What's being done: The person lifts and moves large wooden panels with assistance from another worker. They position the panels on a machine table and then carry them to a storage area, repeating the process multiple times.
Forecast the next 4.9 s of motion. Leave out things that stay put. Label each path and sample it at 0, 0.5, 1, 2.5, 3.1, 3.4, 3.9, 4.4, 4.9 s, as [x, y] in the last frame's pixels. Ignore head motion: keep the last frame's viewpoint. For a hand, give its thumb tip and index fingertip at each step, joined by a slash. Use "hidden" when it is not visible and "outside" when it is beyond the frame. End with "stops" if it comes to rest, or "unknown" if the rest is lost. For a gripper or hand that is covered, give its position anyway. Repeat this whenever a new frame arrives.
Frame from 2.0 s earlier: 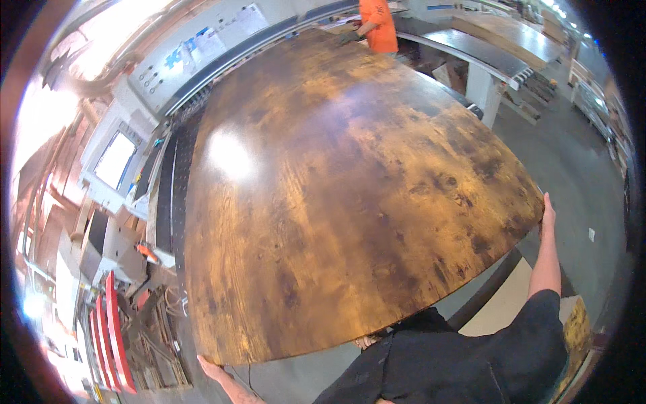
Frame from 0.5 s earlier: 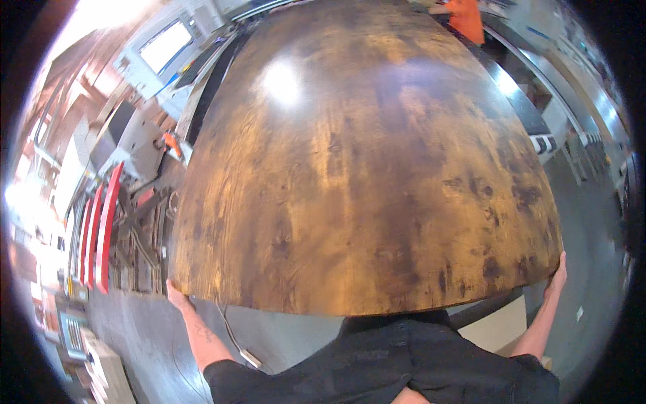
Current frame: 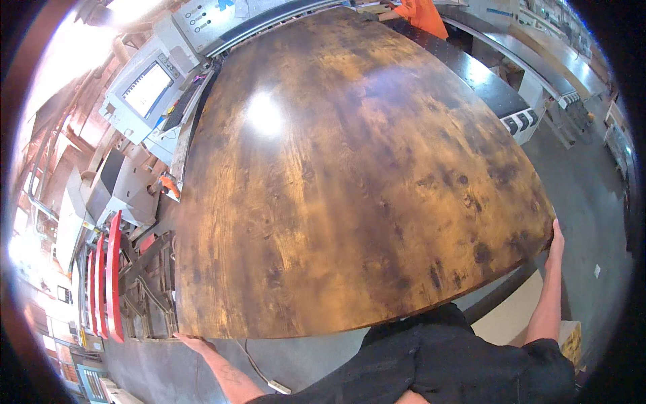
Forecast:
large rustic wood-grain panel stack: [338, 162] [376, 148] [397, 118] [402, 133] [393, 116] [392, 103] [413, 102] [403, 107] [426, 106]
left hand: [175, 332]/[182, 323] [269, 351]/[252, 352] [304, 338]/[282, 338] [339, 331]/[309, 337] [344, 304]/[311, 324] [320, 295]/[298, 290] [325, 270]/[311, 291] [326, 270]/[311, 288] [340, 248]/[325, 274]
right hand: [556, 218]/[548, 219] [553, 186]/[542, 186] [552, 191]/[537, 184] [567, 190]/[550, 174] [561, 183]/[547, 169] [551, 173]/[533, 155] [548, 158]/[530, 145] [538, 155]/[527, 151] [537, 146]/[515, 142]

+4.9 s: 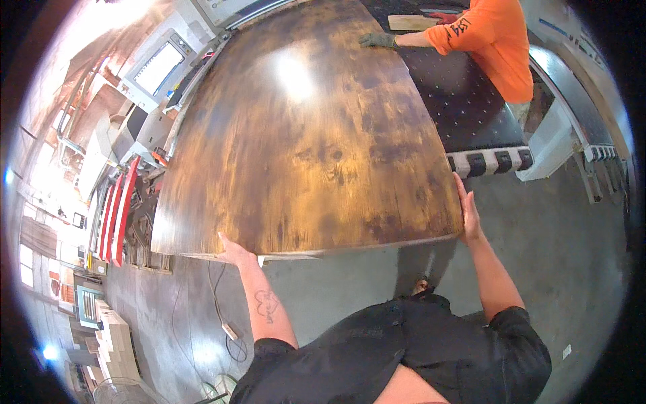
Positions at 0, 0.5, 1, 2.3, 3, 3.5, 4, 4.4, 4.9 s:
large rustic wood-grain panel stack: [308, 126] [314, 117] [322, 118] [338, 91] [322, 85] [284, 117] [270, 121] [272, 90] [287, 13]
left hand: [220, 230]/[221, 244] [214, 232]/[221, 235] [277, 256]/[284, 248] [355, 228]/[352, 241] [365, 244]/[362, 244] [292, 262]/[288, 254] [269, 247]/[273, 241] [273, 197]/[278, 194] [182, 62]/[146, 42]
right hand: [473, 192]/[453, 177] [456, 188]/[444, 172] [447, 194]/[444, 193] [410, 201]/[407, 205] [452, 202]/[445, 206] [417, 220]/[426, 182] [388, 247]/[388, 204] [381, 180]/[379, 141] [329, 126]/[330, 103]

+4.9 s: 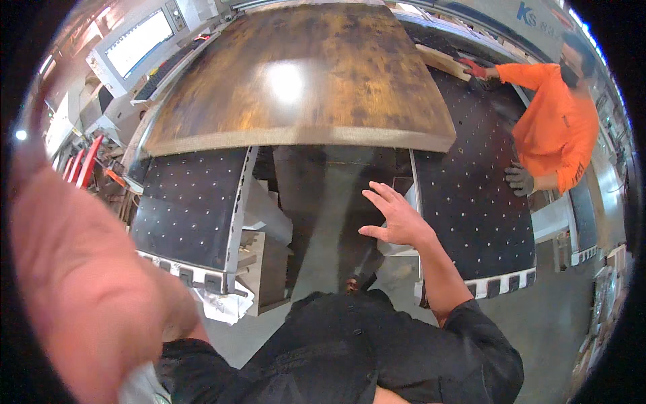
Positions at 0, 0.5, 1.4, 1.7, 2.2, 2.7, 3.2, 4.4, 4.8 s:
right hand: [365, 230]/[370, 191] [348, 156]/[358, 134] [324, 97]/[334, 94] [342, 77]/[350, 72] [376, 77]/[392, 67] [380, 80]/[391, 66] [377, 80]/[393, 71] [392, 166]/[421, 164] [398, 192]/[431, 191]

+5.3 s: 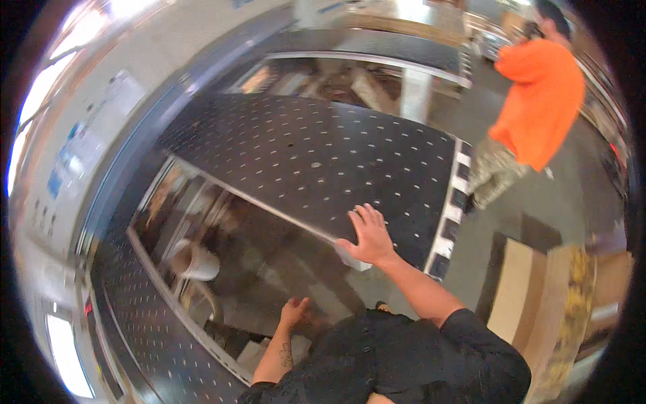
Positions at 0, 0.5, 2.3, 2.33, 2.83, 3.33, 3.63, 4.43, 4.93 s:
left hand: [309, 303]/[302, 307] [300, 313]/[290, 316] [178, 298]/[160, 305] [178, 298]/[160, 305] [177, 298]/[159, 305] [174, 296]/[161, 302] [172, 295]/[159, 300] [282, 308]/[274, 302] [286, 303]/[278, 301]
right hand: [342, 241]/[355, 212] [349, 243]/[356, 217] [254, 262]/[266, 257] [253, 261]/[264, 256] [242, 254]/[251, 249] [231, 237]/[239, 232] [233, 191]/[243, 181] [242, 200]/[247, 185] [240, 202]/[245, 189]

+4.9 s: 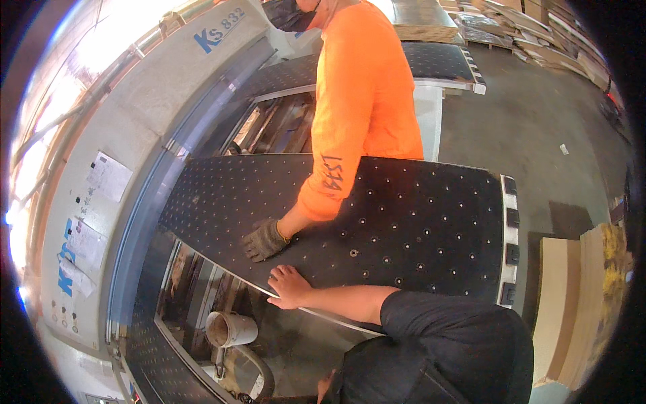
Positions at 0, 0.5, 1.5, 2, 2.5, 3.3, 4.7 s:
narrow wood-grain offcut strip bundle: hidden hidden hidden hidden [146, 310] [146, 310] [189, 295]
left hand: [342, 374]/[332, 370] [338, 365]/[331, 363] [328, 369]/[326, 366] [302, 352]/[301, 353] [224, 379]/[223, 381] [187, 356]/[191, 353] [162, 331]/[172, 326]
right hand: [272, 300]/[274, 283] [272, 301]/[274, 284] [278, 294]/[277, 279] [281, 291]/[280, 277] [284, 293]/[281, 277] [280, 280]/[281, 260] [254, 287]/[260, 257]

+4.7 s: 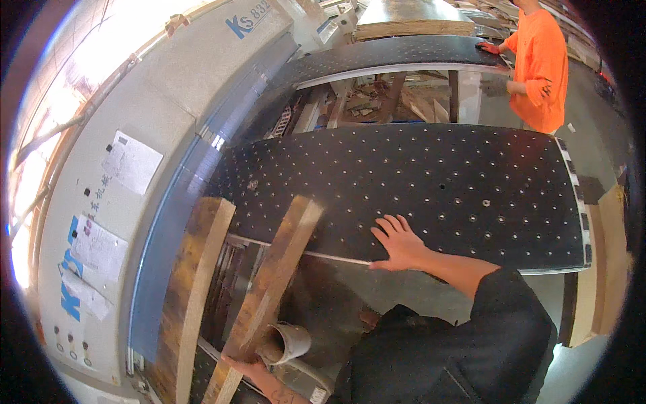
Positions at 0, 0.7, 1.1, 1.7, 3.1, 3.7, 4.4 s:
narrow wood-grain offcut strip bundle: [260, 301] [409, 378] [492, 379] outside hidden hidden hidden
left hand: [221, 356]/[229, 347] outside/[326, 397] outside/[464, 387] outside unknown
right hand: [374, 267]/[376, 228] [468, 218]/[460, 216] [520, 167]/[508, 169] [518, 207]/[494, 205] unknown

